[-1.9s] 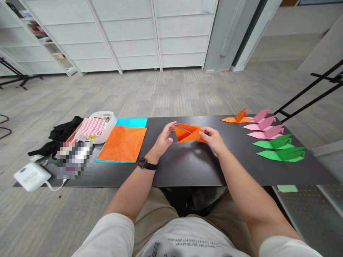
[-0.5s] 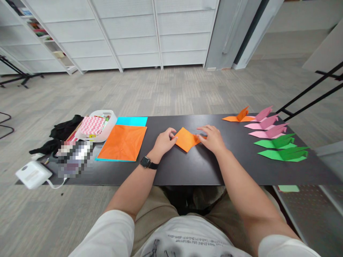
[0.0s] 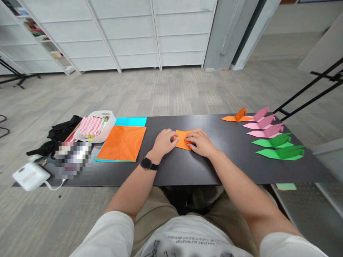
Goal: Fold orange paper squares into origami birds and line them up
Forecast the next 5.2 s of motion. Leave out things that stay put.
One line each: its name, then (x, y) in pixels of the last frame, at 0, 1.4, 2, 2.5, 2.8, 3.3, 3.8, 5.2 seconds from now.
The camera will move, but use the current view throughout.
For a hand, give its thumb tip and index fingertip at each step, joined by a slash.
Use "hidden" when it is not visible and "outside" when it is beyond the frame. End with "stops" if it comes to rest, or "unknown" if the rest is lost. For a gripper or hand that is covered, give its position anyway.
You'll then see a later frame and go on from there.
left hand: (178, 140)/(178, 139) (185, 146)/(187, 148) (186, 147)/(186, 148) (185, 148)/(185, 145) (185, 147)/(188, 143) (185, 148)/(188, 144) (186, 149)/(188, 139) (185, 154)/(187, 152)
right hand: (188, 144)/(183, 142) (194, 138)/(193, 139) (193, 137)/(192, 137) (191, 137)/(192, 137) (191, 136)/(191, 137) (193, 134)/(193, 133) (187, 146)/(188, 133) (192, 136)/(194, 130)

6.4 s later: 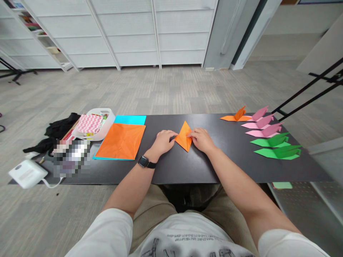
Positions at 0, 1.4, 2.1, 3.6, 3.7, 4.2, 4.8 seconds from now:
left hand: (174, 140)/(179, 136) (180, 140)/(179, 138) (181, 142)/(180, 138) (180, 138)/(181, 135) stops
right hand: (192, 136)/(187, 138) (187, 143)/(187, 141) (185, 142)/(184, 138) (187, 141)/(183, 136) (188, 139)/(184, 134) (189, 137)/(186, 131) (190, 138)/(187, 138)

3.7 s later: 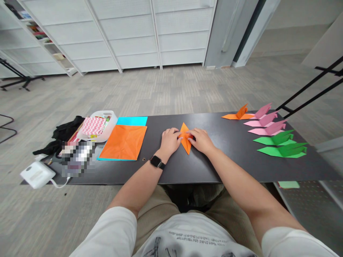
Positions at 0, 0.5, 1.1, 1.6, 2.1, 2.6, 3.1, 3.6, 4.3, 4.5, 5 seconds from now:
right hand: (190, 138)/(185, 134) (190, 137)/(187, 131) (192, 138)/(188, 138) (192, 139)/(186, 138) (200, 136)/(193, 135) (195, 136)/(189, 137) (193, 140)/(189, 138) (190, 135)/(190, 133) (190, 133)/(190, 136) (192, 136)/(194, 137) (193, 139)/(190, 137)

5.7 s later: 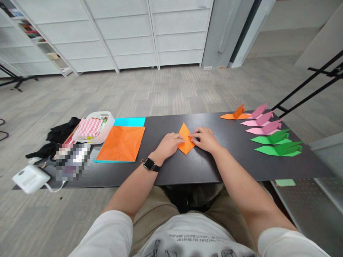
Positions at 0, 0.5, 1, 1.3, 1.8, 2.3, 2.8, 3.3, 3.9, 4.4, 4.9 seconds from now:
left hand: (179, 142)/(185, 144) (185, 152)/(186, 146) (183, 150)/(185, 144) (179, 140)/(180, 136) (177, 136)/(179, 136) (178, 138)/(178, 137) (178, 138)/(176, 139) (179, 137)/(178, 140) (184, 138)/(184, 142) (178, 133)/(178, 137) (174, 132)/(173, 124)
right hand: (192, 140)/(188, 137) (192, 147)/(189, 143) (192, 142)/(192, 144) (194, 136)/(192, 138) (191, 140)/(187, 134) (191, 138)/(185, 137) (190, 138)/(190, 140) (190, 135)/(189, 136) (191, 136)/(187, 134) (190, 135)/(189, 131) (189, 140)/(188, 141)

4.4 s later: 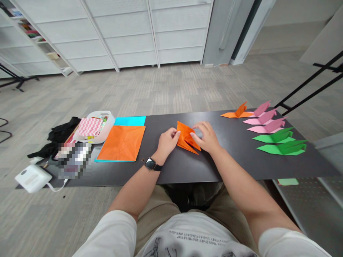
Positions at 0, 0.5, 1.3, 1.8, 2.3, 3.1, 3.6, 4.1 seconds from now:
left hand: (179, 132)/(178, 136) (175, 131)/(173, 123) (175, 134)/(176, 134) (173, 133)/(174, 128) (189, 145)/(193, 144) (188, 148)/(191, 144) (188, 147)/(191, 146) (190, 148)/(192, 143)
right hand: (191, 134)/(190, 130) (190, 139)/(189, 140) (196, 138)/(195, 139) (193, 137)/(194, 137) (192, 136)/(193, 136) (194, 145)/(190, 142) (200, 142)/(197, 141) (203, 138)/(200, 137)

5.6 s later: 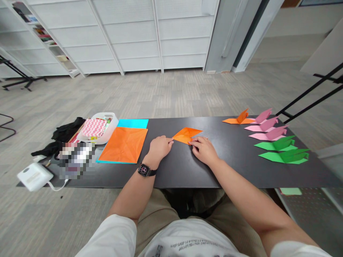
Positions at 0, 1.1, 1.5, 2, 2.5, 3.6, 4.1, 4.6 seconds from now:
partly folded orange origami paper: (186, 136) (186, 141) (186, 143) (186, 143) (186, 143) (189, 140) stops
left hand: (172, 142)/(173, 140) (179, 142)/(180, 142) (179, 142)/(181, 142) (179, 143)/(181, 142) (180, 143)/(181, 142) (185, 148)/(188, 147) (188, 151)/(192, 150) (191, 155)/(195, 151)
right hand: (194, 146)/(188, 144) (192, 144)/(190, 144) (192, 146)/(187, 145) (192, 146)/(184, 148) (191, 148)/(184, 149) (197, 142)/(191, 144) (199, 143)/(194, 135) (198, 141)/(203, 130)

